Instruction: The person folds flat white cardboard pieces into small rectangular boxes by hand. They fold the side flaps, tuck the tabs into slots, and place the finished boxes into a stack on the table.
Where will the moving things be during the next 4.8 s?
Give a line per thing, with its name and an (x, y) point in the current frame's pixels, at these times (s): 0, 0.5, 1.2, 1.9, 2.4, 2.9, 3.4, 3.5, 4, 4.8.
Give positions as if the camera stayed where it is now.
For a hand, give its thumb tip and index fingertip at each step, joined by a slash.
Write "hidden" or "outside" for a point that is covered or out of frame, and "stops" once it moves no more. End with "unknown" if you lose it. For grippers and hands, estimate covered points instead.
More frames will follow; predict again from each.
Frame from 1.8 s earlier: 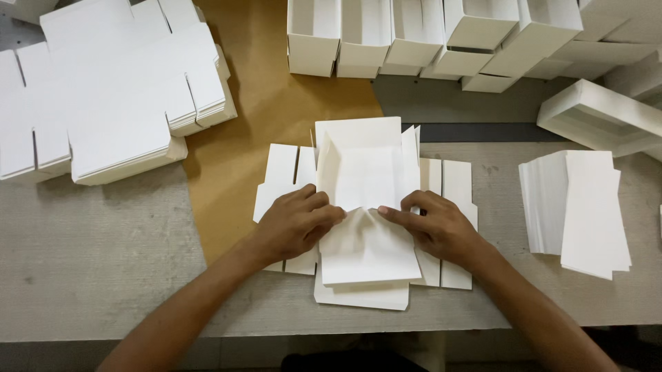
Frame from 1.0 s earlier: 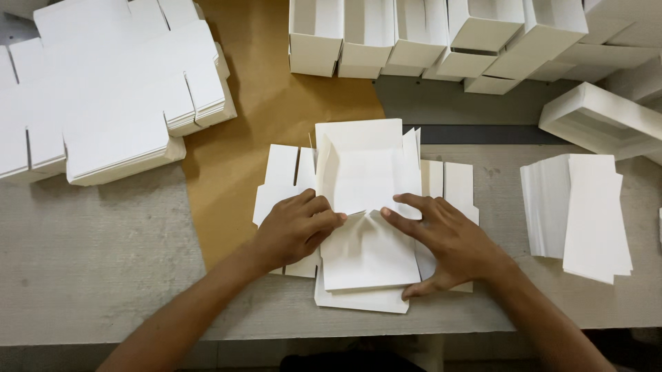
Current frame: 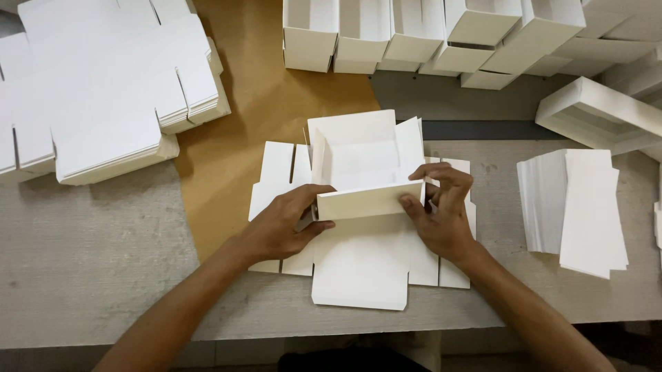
left hand: (325, 224)/(333, 187) (324, 224)/(332, 193) (326, 224)/(329, 202) (330, 237)/(328, 196) (329, 231)/(324, 193) (330, 229)/(327, 185) (391, 188)/(381, 137) (416, 175)/(403, 146) (426, 183)/(404, 173) (347, 225)/(323, 215)
right hand: (407, 193)/(433, 177) (398, 221)/(397, 205) (406, 213)/(410, 195) (408, 206)/(410, 176) (408, 202)/(429, 192) (408, 203)/(404, 181) (414, 199)/(410, 185) (412, 200)/(410, 186) (410, 200)/(410, 190) (405, 198)/(417, 198)

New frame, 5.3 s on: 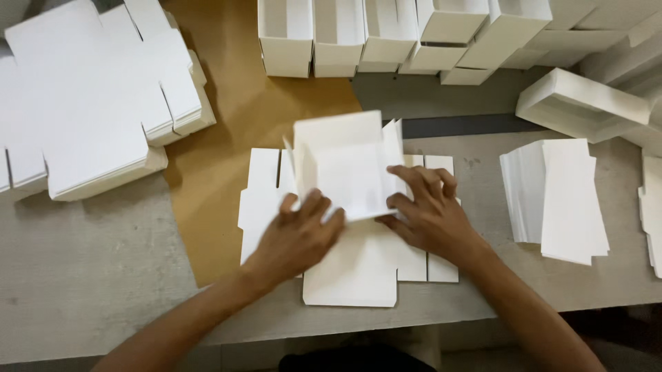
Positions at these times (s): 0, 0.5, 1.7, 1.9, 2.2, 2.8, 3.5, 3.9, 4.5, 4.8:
white cardboard folding box: (346, 168) (356, 179) (356, 185) (356, 185) (341, 180) (348, 170) (335, 191) stops
left hand: (338, 224)/(333, 222) (324, 224)/(330, 216) (339, 238)/(333, 223) (337, 239)/(332, 225) (341, 233)/(322, 228) (327, 245)/(316, 226) (318, 238)/(333, 227) (318, 236)/(327, 232) (334, 242)/(326, 236) (335, 245)/(321, 244)
right hand: (376, 216)/(396, 208) (365, 247)/(367, 238) (348, 260)/(360, 246) (350, 263)/(361, 248) (340, 252)/(354, 238) (398, 205)/(403, 201) (343, 258)/(348, 252) (340, 257)/(347, 254) (333, 265)/(354, 244) (332, 265)/(355, 242)

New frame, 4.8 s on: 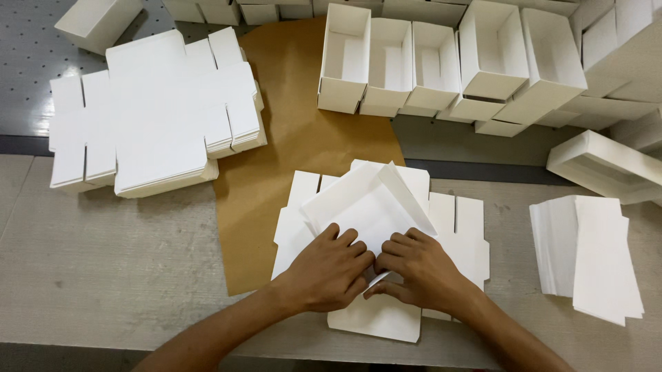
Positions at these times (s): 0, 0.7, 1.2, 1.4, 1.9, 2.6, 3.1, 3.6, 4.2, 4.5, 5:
white cardboard folding box: (369, 222) (369, 221) (369, 221) (369, 221) (367, 223) (374, 216) (376, 201) (404, 225) (404, 233) stops
left hand: (368, 272)/(354, 270) (369, 274)/(353, 268) (375, 270)/(357, 271) (375, 274)/(356, 273) (370, 296)/(352, 275) (371, 277)/(356, 272) (325, 217)/(345, 204) (343, 246)/(351, 242) (367, 273)/(356, 255) (364, 275)/(357, 262) (362, 267)/(350, 256)
right hand: (362, 293)/(386, 272) (363, 292)/(382, 273) (362, 291)/(383, 273) (361, 292)/(383, 275) (365, 287)/(382, 275) (367, 277)/(384, 258) (363, 297)/(348, 270) (368, 285)/(367, 262) (379, 287)/(382, 274) (375, 283)/(377, 278) (380, 319)/(392, 280)

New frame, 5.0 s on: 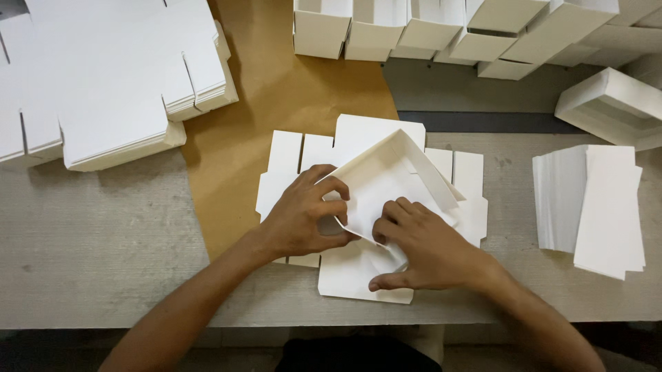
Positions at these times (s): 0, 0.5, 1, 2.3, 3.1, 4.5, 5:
white cardboard folding box: (393, 196) (385, 202) (374, 215) (371, 217) (369, 216) (376, 183) (369, 182)
left hand: (351, 233)/(338, 222) (351, 221)/(334, 219) (340, 216)/(317, 221) (339, 215)/(342, 210) (345, 315)/(362, 210) (345, 229)/(326, 179) (334, 218)/(325, 185)
right hand: (372, 286)/(383, 244) (371, 208)/(370, 190) (441, 206)/(413, 186) (400, 206)/(380, 196) (392, 204)/(380, 202) (409, 182)/(429, 159) (392, 202)/(406, 174)

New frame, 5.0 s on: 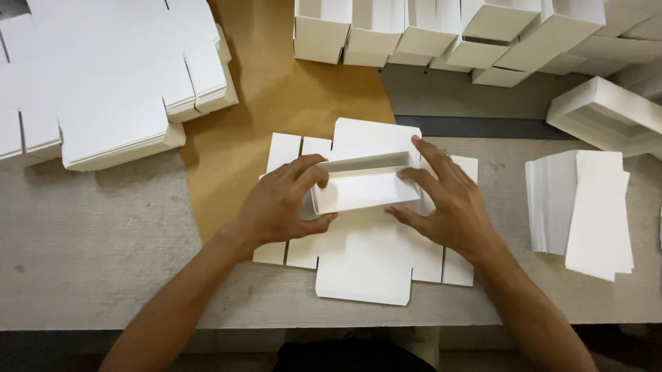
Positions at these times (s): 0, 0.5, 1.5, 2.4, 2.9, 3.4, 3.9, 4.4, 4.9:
white cardboard folding box: (365, 184) (354, 188) (343, 205) (337, 191) (347, 194) (347, 191) (348, 193) (349, 196) (353, 192)
left hand: (331, 220)/(322, 187) (345, 202)/(329, 183) (377, 200)/(365, 168) (318, 224)/(298, 227) (318, 211)/(328, 209) (347, 228)/(347, 221) (346, 229)/(344, 220) (347, 231)/(341, 220) (343, 235)/(336, 216)
right hand: (387, 204)/(401, 177) (384, 205)/(383, 177) (372, 213)/(375, 189) (372, 211)/(389, 206) (355, 242)/(373, 236) (354, 253)/(371, 237) (352, 251)/(367, 230) (357, 253)/(372, 242) (392, 217)/(372, 201)

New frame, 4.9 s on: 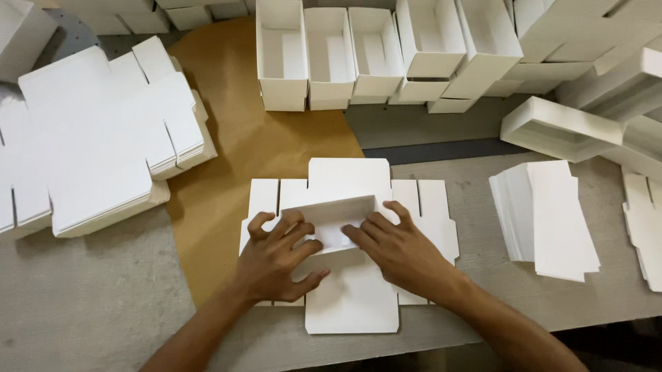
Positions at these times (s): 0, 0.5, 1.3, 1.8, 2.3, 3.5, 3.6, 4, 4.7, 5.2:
white cardboard folding box: (331, 225) (343, 219) (354, 231) (347, 236) (342, 241) (359, 246) (351, 246) (419, 258) (433, 272) (372, 272)
white rectangular insert card: (554, 219) (554, 219) (554, 219) (554, 219) (554, 219) (554, 219) (554, 219) (558, 217) (564, 251) (384, 283)
left hand: (325, 268)/(317, 250) (336, 273)/(324, 266) (322, 271)/(333, 260) (322, 279)/(324, 273) (348, 287)/(325, 275) (309, 253)/(332, 251) (306, 252)/(330, 248) (373, 248)/(391, 249) (390, 254)/(401, 254) (326, 242)/(334, 250)
right hand: (371, 244)/(350, 231) (342, 267)/(339, 256) (346, 274)/(353, 261) (339, 281)/(356, 253) (342, 270)/(355, 255) (358, 284)/(361, 264) (394, 308)/(401, 278) (572, 276)/(560, 261) (608, 298)/(599, 295) (406, 339)/(391, 324)

